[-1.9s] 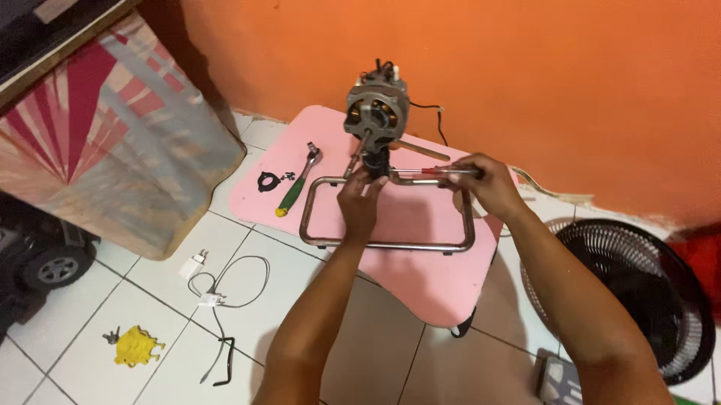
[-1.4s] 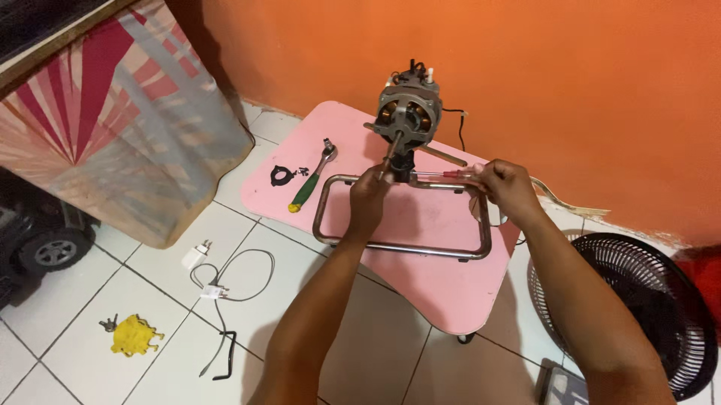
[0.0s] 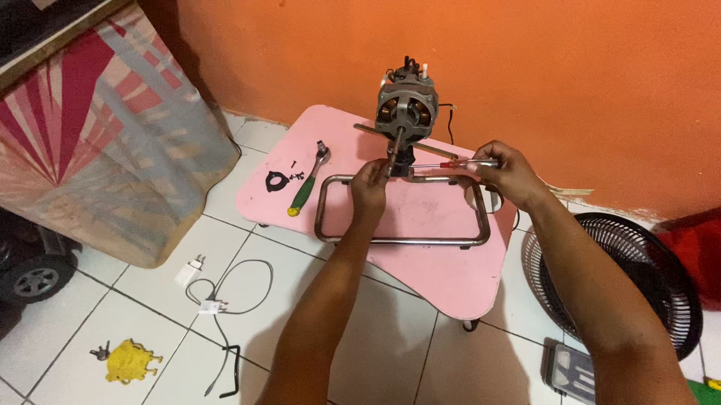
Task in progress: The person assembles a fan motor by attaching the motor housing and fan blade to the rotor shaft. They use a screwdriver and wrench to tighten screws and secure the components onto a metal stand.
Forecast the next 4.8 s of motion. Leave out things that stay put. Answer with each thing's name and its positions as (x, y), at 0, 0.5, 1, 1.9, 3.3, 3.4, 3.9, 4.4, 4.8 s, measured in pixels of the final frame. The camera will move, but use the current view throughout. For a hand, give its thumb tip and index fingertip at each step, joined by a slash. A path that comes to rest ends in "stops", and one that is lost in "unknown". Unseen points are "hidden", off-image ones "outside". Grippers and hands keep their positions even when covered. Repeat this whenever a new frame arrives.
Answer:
red-handled screwdriver: (457, 164) (462, 159) (461, 158) (447, 171) (445, 176) (446, 178) (463, 170) stops
green-handled ratchet wrench: (308, 182) (317, 165) (319, 155) (352, 191) (370, 211) (370, 211) (372, 212) (365, 211) (366, 203)
left hand: (391, 169)/(392, 163) (316, 171)/(316, 164) (319, 165)/(320, 158) (358, 183)/(357, 173) (375, 178)/(373, 176) (375, 182)/(375, 174) (373, 186)/(374, 164) (371, 181)/(378, 165) (376, 171)/(382, 174)
right hand: (474, 167)/(478, 163) (485, 161)/(489, 165) (478, 159)/(484, 167) (461, 166)/(445, 178) (463, 183)/(457, 183) (462, 184)/(457, 184) (479, 175)/(477, 171) stops

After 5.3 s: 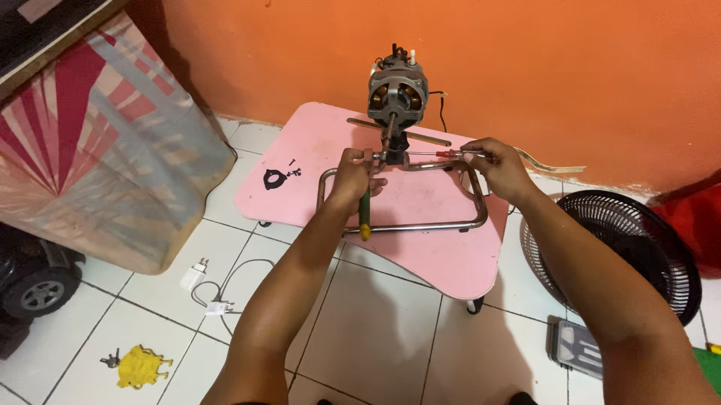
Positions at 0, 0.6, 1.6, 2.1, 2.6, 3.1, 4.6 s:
red-handled screwdriver: (451, 154) (449, 154) (449, 153) (434, 150) (437, 144) (443, 148) (438, 152)
green-handled ratchet wrench: (366, 197) (362, 196) (366, 208) (354, 207) (350, 200) hidden (357, 205)
left hand: (371, 157)/(366, 156) (363, 158)/(363, 157) (363, 146)/(360, 154) (343, 144)/(362, 159) (347, 136)/(361, 149) (361, 147)/(361, 144) (366, 147)/(367, 156)
right hand: (467, 155)/(465, 152) (464, 158)/(460, 152) (455, 150)/(448, 138) (450, 155)/(446, 146) (450, 151)/(446, 144) (449, 142)/(447, 144) (452, 154)/(450, 154)

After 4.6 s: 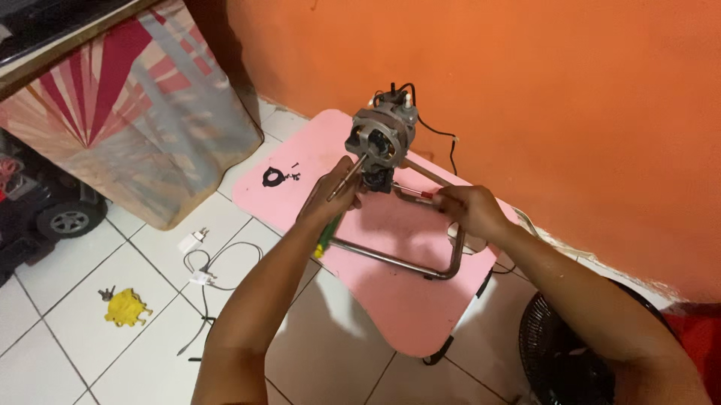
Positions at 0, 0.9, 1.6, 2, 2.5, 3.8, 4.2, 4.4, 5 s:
green-handled ratchet wrench: (331, 225) (331, 228) (331, 229) (335, 234) (333, 228) (327, 211) (336, 241) (337, 244) (330, 202)
left hand: (356, 173)/(355, 181) (356, 176)/(355, 185) (357, 180)/(357, 182) (362, 178)/(359, 180) (361, 170)/(359, 174) (369, 165)/(369, 169) (362, 171)/(364, 176) (359, 180)/(358, 184) (370, 161)/(374, 172)
right hand: (440, 202)/(441, 201) (437, 212)/(438, 201) (436, 216)/(426, 202) (436, 203)/(431, 198) (438, 212)/(424, 194) (433, 211)/(419, 193) (432, 213)/(423, 197) (433, 213)/(424, 198) (430, 207)/(420, 194)

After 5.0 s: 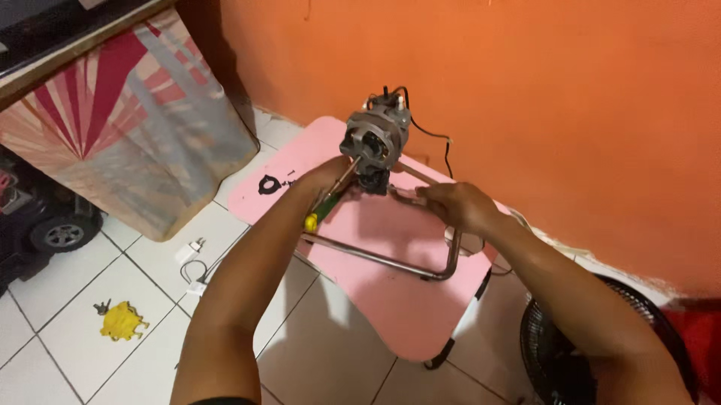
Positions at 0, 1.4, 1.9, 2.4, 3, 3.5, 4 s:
red-handled screwdriver: (419, 196) (427, 188) (421, 192) (423, 185) (418, 194) (448, 228) (661, 355)
green-handled ratchet wrench: (328, 204) (337, 213) (341, 234) (344, 234) (325, 227) (398, 263) (550, 342)
left hand: (368, 162)/(371, 173) (362, 174)/(356, 173) (358, 184)/(354, 182) (358, 186)/(351, 181) (339, 179)/(342, 186) (414, 218)/(427, 218) (601, 300)/(610, 312)
right hand: (428, 206)/(418, 193) (434, 198)/(422, 183) (431, 198)/(421, 190) (430, 188)/(424, 195) (420, 202)/(420, 206) (432, 227)/(430, 234) (639, 335)/(628, 330)

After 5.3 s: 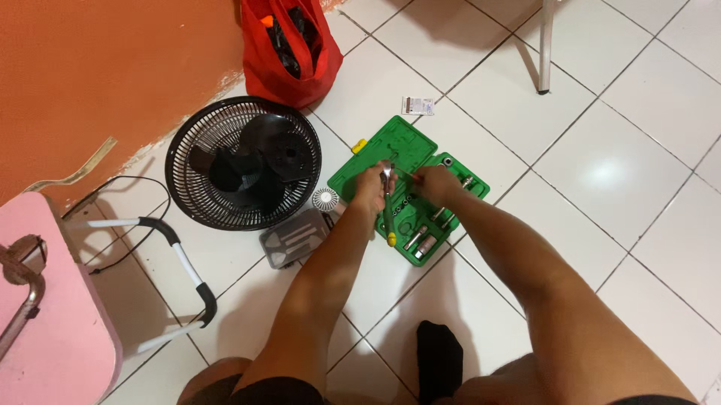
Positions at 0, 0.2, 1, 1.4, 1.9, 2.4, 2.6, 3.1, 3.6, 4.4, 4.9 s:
red-handled screwdriver: (416, 179) (414, 183) (403, 161) (321, 166) (18, 336) outside outside outside outside outside outside
green-handled ratchet wrench: (389, 208) (384, 209) (373, 208) (313, 210) (67, 331) outside outside outside outside outside outside
fan motor on metal stand: (20, 287) (20, 287) (20, 287) (20, 287) (20, 287) (20, 287) (20, 287) (20, 287) (20, 287) outside outside
left hand: (380, 163)/(388, 165) (376, 164)/(384, 168) (367, 160)/(372, 165) (294, 155)/(300, 152) (18, 282)/(14, 279) outside outside outside outside outside outside
right hand: (413, 190)/(419, 183) (416, 192)/(414, 184) (397, 169)/(401, 170) (323, 165)/(320, 165) (53, 325)/(64, 322) outside outside outside outside (63, 278)/(38, 244) (72, 254)/(87, 232)

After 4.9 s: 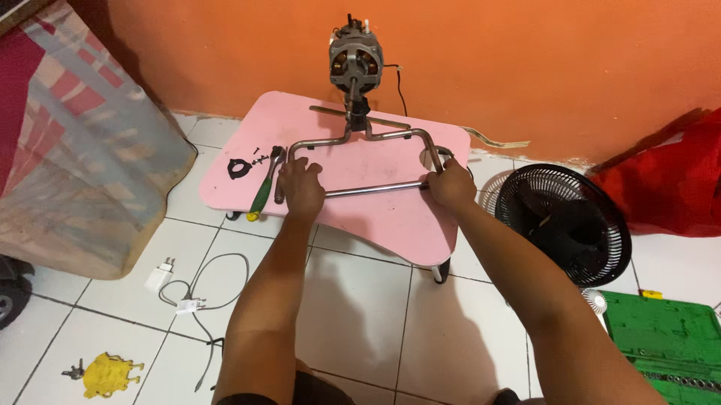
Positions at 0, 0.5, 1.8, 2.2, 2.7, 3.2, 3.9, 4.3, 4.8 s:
fan motor on metal stand: (357, 94) (369, 100) (410, 104) (411, 112) stops
black motor housing cover: hidden hidden (533, 2) outside (349, 12) (332, 32) (323, 28) (340, 15) (332, 29)
left hand: (312, 183)/(320, 171) (376, 202)/(364, 199) (389, 131)/(385, 120) (355, 19)/(322, 19) outside/(308, 40) (292, 12)/(309, 14) (274, 19)/(309, 7) (290, 2)/outside (285, 12)/(315, 5)
right hand: (428, 175)/(441, 170) (449, 171)/(456, 169) (555, 25)/(563, 7) outside outside (444, 28)/(442, 37) (392, 89)/(377, 83) (415, 97)/(405, 90) (446, 89)/(439, 92)

